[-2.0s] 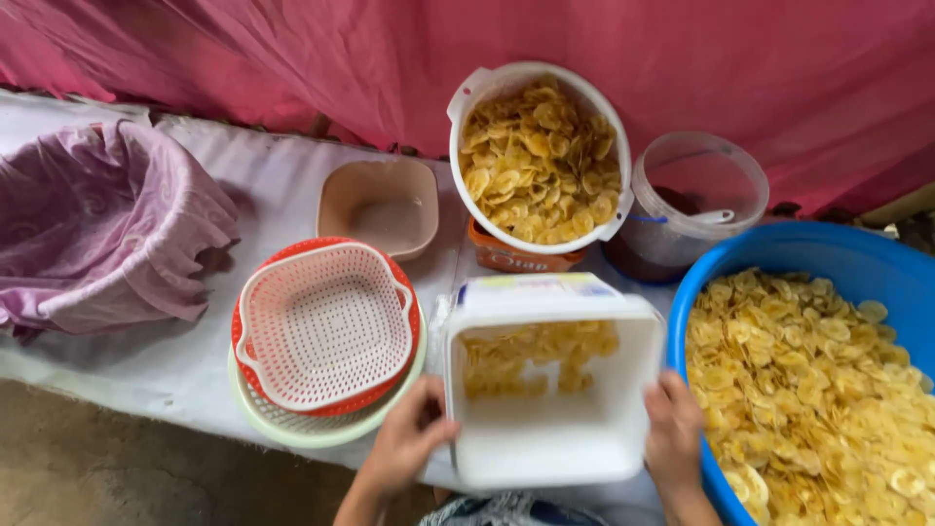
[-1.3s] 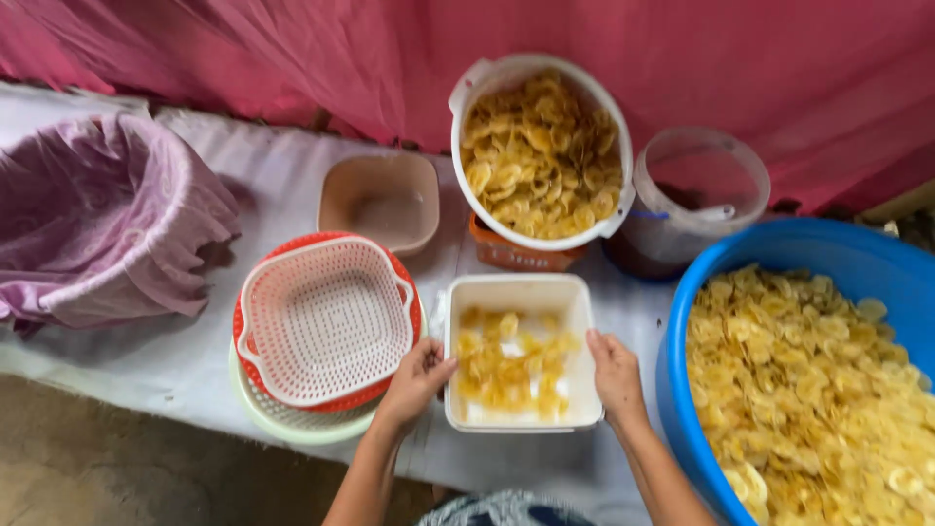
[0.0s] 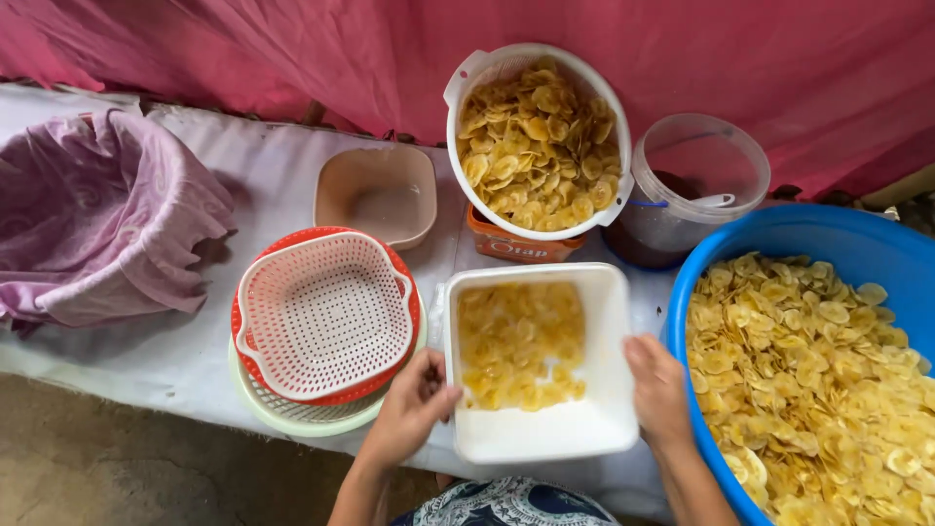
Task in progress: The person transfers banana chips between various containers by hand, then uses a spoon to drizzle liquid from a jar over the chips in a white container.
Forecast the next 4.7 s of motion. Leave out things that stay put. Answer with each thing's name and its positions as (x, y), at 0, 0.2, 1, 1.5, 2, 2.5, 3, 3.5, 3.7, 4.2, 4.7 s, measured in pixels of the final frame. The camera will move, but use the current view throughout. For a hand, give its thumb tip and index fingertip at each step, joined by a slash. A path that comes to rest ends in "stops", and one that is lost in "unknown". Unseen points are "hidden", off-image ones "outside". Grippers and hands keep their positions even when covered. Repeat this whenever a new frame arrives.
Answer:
white square plastic tub: (539, 362) (532, 349) (534, 356) (527, 343) (533, 341) (525, 342) (532, 331) (526, 349) (540, 353) stops
left hand: (457, 394)/(447, 386) (458, 378)/(452, 371) (457, 377)/(451, 372) (459, 351)/(452, 353) (465, 354)/(458, 354) (457, 352)/(449, 353) (467, 337)/(462, 339) (463, 343)/(454, 345) (456, 379)/(450, 370) (457, 377)/(451, 367) (463, 375)/(457, 366)
right hand: (629, 346)/(618, 358) (616, 339)/(609, 353) (612, 340)/(603, 358) (599, 323)/(589, 340) (604, 321)/(595, 340) (592, 327)/(583, 342) (600, 308)/(598, 332) (599, 320)/(591, 335) (632, 346)/(622, 363) (629, 339)/(617, 354) (633, 339)/(619, 351)

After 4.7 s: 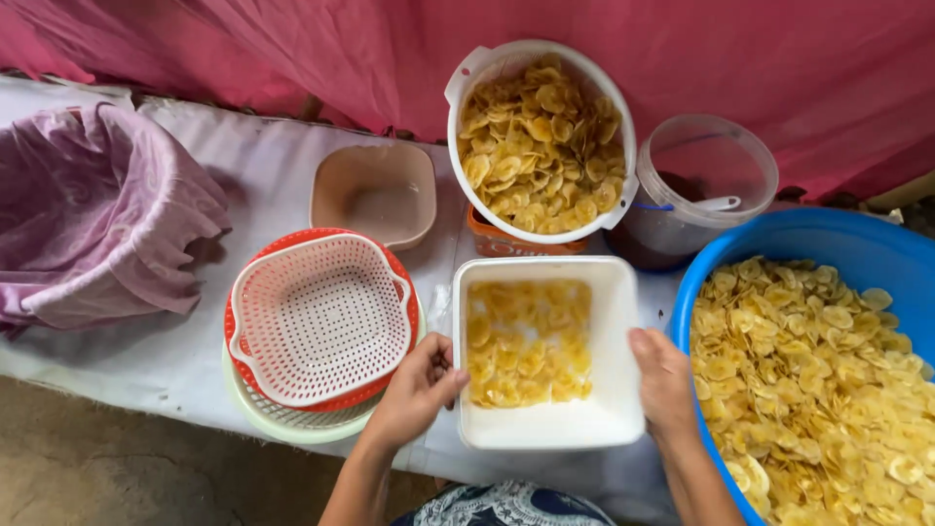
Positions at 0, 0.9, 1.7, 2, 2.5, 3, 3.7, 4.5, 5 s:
white square plastic tub: (546, 352) (535, 333) (562, 364) (528, 349) (520, 353) (523, 338) (571, 337) (544, 383) (604, 289)
left hand: (464, 373)/(458, 365) (468, 341)/(463, 340) (463, 428)/(456, 408) (460, 363)/(454, 366) (455, 366)/(448, 366) (457, 343)/(451, 340) (407, 349)/(422, 316) (405, 349)/(421, 315) (444, 309)/(447, 244)
right hand: (636, 337)/(622, 349) (602, 309)/(592, 325) (667, 373)/(649, 360) (594, 327)/(590, 349) (586, 327)/(580, 347) (594, 307)/(580, 319) (636, 364)/(632, 339) (615, 376)/(608, 363) (696, 298)/(703, 294)

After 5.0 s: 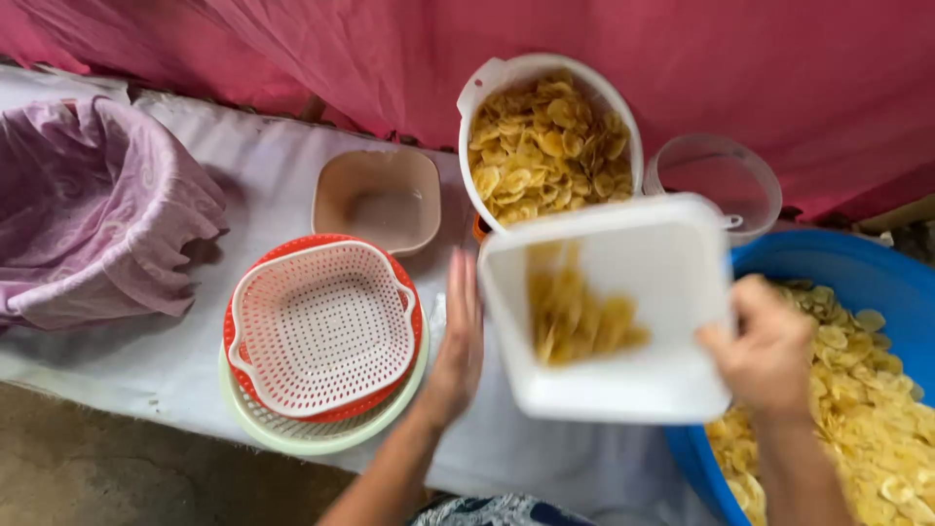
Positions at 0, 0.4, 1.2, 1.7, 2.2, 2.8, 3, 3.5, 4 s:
white square plastic tub: (611, 310) (610, 28) outside outside outside outside outside outside (655, 180)
left hand: (456, 329)/(457, 260) (445, 59)/(445, 50) (543, 202)/(470, 100) (537, 205)/(473, 102) (533, 166)/(451, 77) (417, 13)/(470, 22) (424, 13)/(473, 20) (441, 9)/(464, 15) (540, 206)/(529, 158)
right hand: (703, 322)/(710, 319) (692, 53)/(694, 49) (650, 8)/outside outside outside/(661, 2) (633, 35)/(639, 65) (644, 37)/(646, 62) (740, 16)/(736, 14) (734, 214)/(742, 176)

